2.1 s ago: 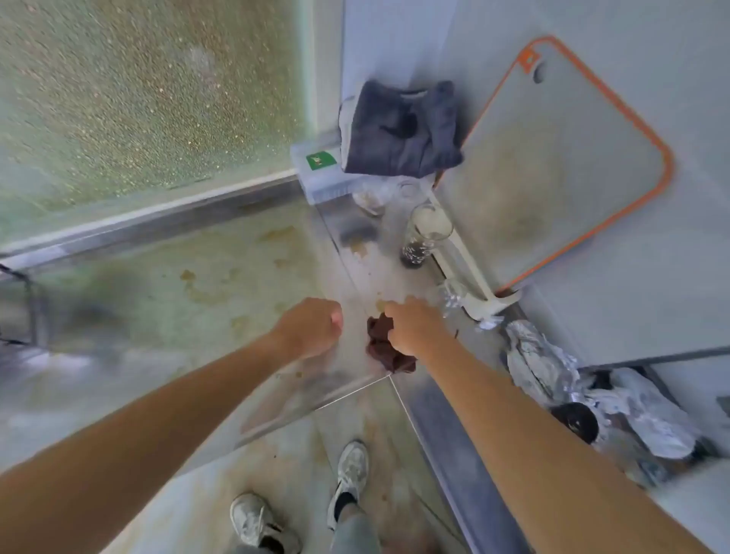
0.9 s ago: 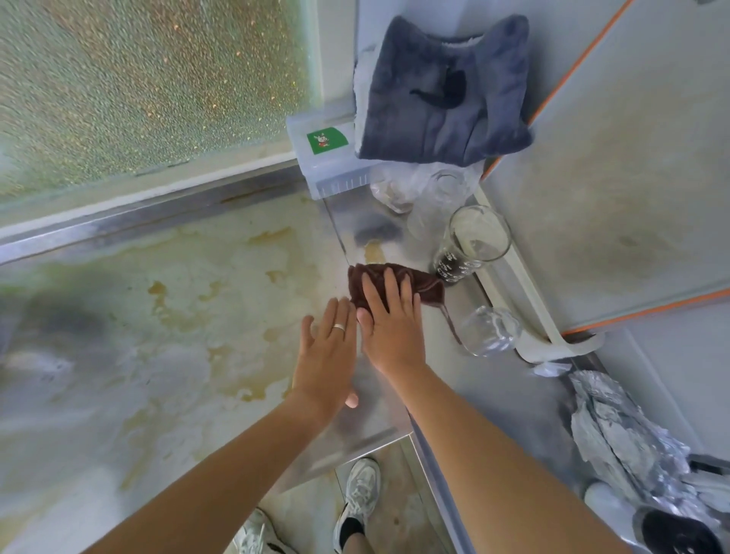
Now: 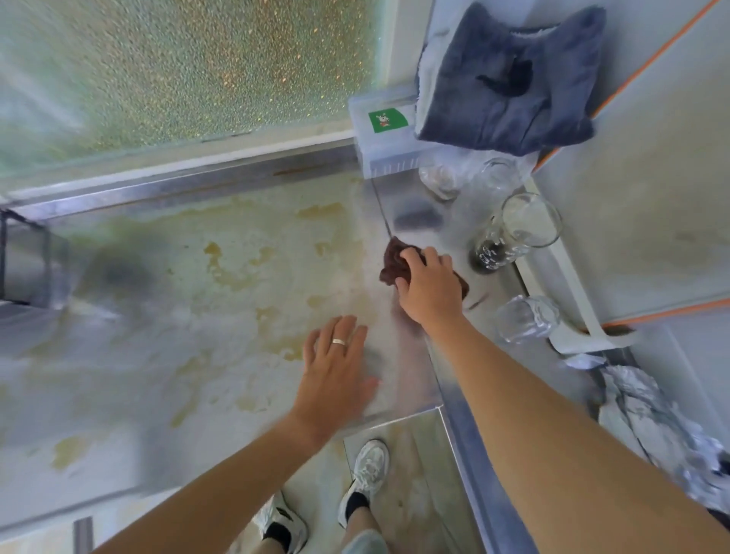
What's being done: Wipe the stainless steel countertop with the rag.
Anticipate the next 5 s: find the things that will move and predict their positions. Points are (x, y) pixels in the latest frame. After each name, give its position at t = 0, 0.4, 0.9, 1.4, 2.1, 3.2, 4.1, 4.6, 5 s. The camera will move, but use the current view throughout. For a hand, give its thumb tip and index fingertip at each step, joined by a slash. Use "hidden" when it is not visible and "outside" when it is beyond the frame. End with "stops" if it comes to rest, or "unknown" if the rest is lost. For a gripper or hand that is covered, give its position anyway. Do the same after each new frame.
dark brown rag: (408, 267) (384, 375) (359, 292) (350, 350) (375, 243) (345, 217) (327, 222) (335, 203) (329, 216)
left hand: (378, 380)/(361, 335) (331, 430)/(305, 389) (335, 426)/(302, 370) (331, 429)/(307, 375) (374, 340)/(366, 291) (353, 301)/(368, 280) (343, 325)/(357, 315) (338, 319)/(350, 317) (327, 302)/(341, 294)
right hand: (401, 280)/(407, 259) (373, 380)/(390, 361) (348, 279)/(369, 267) (334, 364)/(351, 348) (367, 249)/(368, 233) (349, 223)/(332, 210) (308, 244)/(305, 214) (315, 207)/(320, 184) (330, 228)/(321, 204)

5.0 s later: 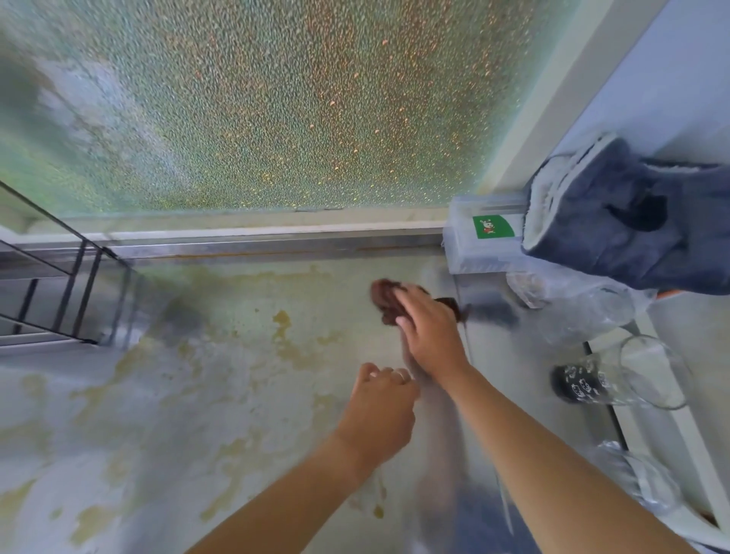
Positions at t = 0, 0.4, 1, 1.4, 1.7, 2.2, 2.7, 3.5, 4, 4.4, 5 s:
dark brown rag: (405, 304) (423, 273) (401, 262) (376, 263) (405, 264) (414, 271) (395, 268) (412, 282) (412, 282) (401, 288) (403, 286)
left hand: (395, 408)/(409, 398) (376, 356)/(384, 346) (377, 328)/(382, 332) (364, 325)/(373, 331) (361, 325)/(373, 327) (356, 316)/(381, 321) (358, 321)/(373, 328) (358, 326)/(381, 319) (358, 328)/(374, 324) stops
right hand: (404, 317)/(399, 290) (399, 274)/(411, 253) (394, 271)/(395, 254) (370, 269)/(365, 253) (399, 270)/(400, 253) (411, 268)/(414, 256) (382, 270)/(396, 260) (412, 265)/(438, 257) (403, 268)/(425, 256) (394, 271)/(410, 257) (396, 276)/(404, 261)

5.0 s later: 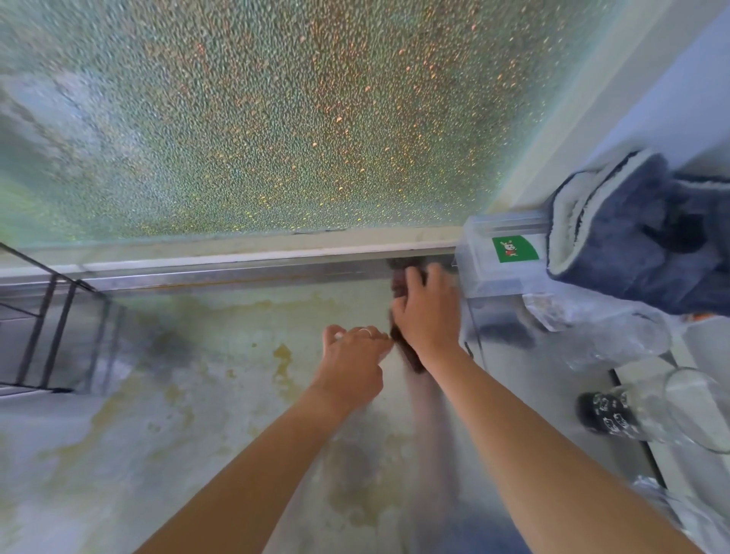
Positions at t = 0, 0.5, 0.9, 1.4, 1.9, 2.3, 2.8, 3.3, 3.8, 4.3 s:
dark brown rag: (413, 311) (369, 325) (431, 335) (402, 371) (382, 426) (338, 448) (383, 447) (426, 462) (324, 517) (385, 464)
left hand: (365, 365)/(385, 358) (359, 376)/(370, 378) (330, 383)/(328, 372) (302, 412)/(302, 401) (285, 450)/(287, 439) (279, 435)/(286, 440) (285, 444)/(288, 441) (275, 457)/(287, 433) (278, 449)/(288, 435) (254, 469)/(283, 438)
right hand: (406, 301)/(413, 284) (345, 317)/(340, 309) (413, 311)/(415, 298) (381, 368)/(374, 338) (359, 424)/(361, 387) (307, 452)/(311, 412) (358, 435)/(362, 404) (409, 450)/(403, 418) (294, 523)/(296, 475) (366, 448)/(378, 417)

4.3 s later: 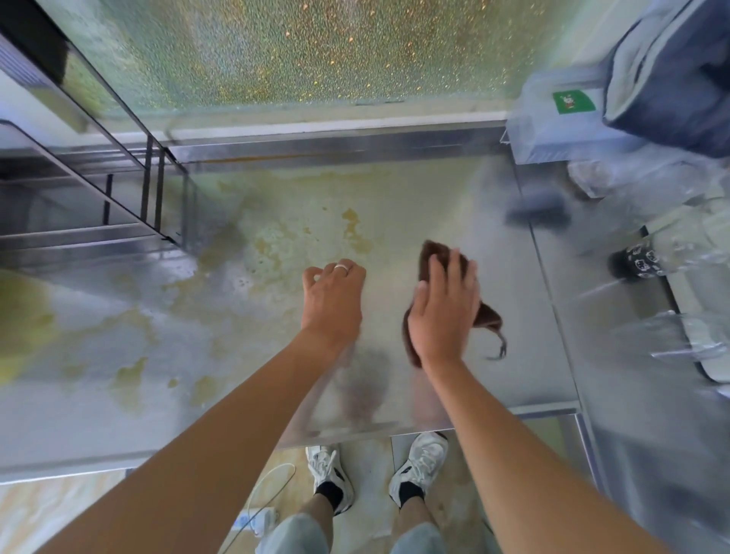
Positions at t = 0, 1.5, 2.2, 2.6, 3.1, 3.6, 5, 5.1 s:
dark brown rag: (444, 298) (419, 220) (396, 175) (392, 179) (371, 180) (426, 177) (263, 180) (264, 180)
left hand: (339, 296)/(359, 276) (338, 261)/(350, 261) (357, 236)/(362, 233) (347, 232)/(353, 227) (344, 228)/(353, 226) (348, 229)/(354, 225) (244, 237)/(250, 224) (246, 236)/(252, 227)
right hand: (428, 285)/(436, 264) (405, 204)/(408, 186) (386, 168)/(378, 155) (376, 167)/(370, 155) (357, 169)/(347, 157) (410, 162)/(405, 151) (243, 179)/(236, 164) (247, 181)/(239, 167)

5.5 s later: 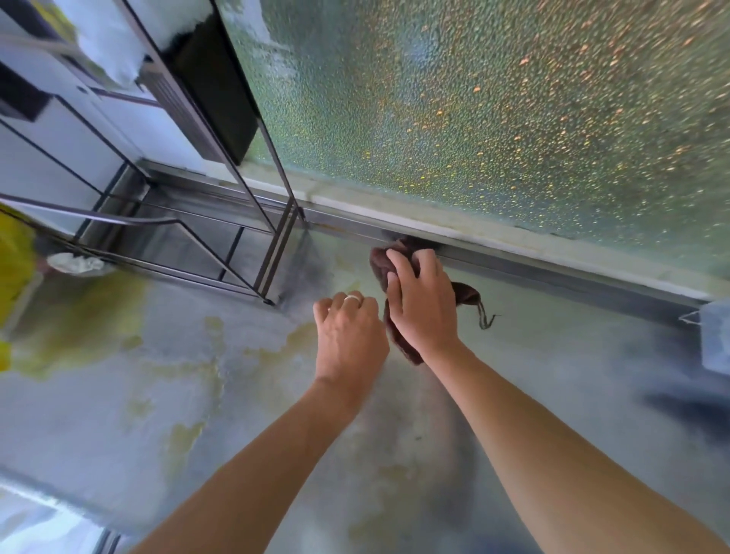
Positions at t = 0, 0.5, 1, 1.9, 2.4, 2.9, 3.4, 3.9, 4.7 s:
dark brown rag: (415, 292) (351, 255) (382, 273) (380, 277) (414, 292) (341, 290) (365, 323) (400, 337) (477, 412)
left hand: (360, 327)/(369, 335) (309, 310)/(322, 315) (324, 304)/(332, 308) (312, 297)/(309, 271) (300, 309)/(306, 286) (277, 324)/(288, 307) (294, 324)/(301, 310) (309, 309)/(327, 293) (329, 400)/(343, 359)
right hand: (397, 273)/(397, 255) (315, 240)/(323, 234) (348, 254)/(361, 249) (346, 256)/(353, 243) (383, 273)/(394, 254) (303, 295)/(301, 276) (331, 315)/(338, 287) (371, 325)/(380, 300) (448, 393)/(460, 368)

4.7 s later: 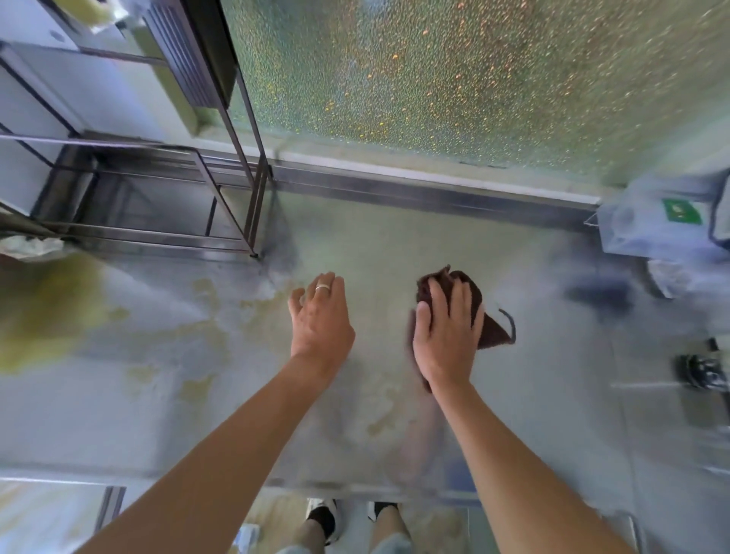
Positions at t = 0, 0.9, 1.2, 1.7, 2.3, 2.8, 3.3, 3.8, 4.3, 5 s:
dark brown rag: (454, 315) (490, 401) (434, 418) (316, 380) (352, 313) (282, 331) (276, 314) (243, 304) (169, 312) (260, 336)
left hand: (330, 331)/(336, 294) (349, 378)/(356, 355) (320, 393)/(330, 366) (260, 394)/(270, 364) (237, 391)/(245, 347) (208, 379)/(226, 354) (199, 377)/(214, 346) (188, 373)/(182, 338) (150, 381)/(120, 339) (195, 370)/(199, 338)
right hand: (429, 305)/(434, 286) (467, 398)/(470, 366) (407, 412)/(417, 380) (276, 386)/(290, 351) (326, 297)/(334, 273) (252, 331)/(249, 302) (247, 309)/(249, 278) (214, 300)/(216, 271) (135, 322)/(135, 292) (234, 339)/(228, 307)

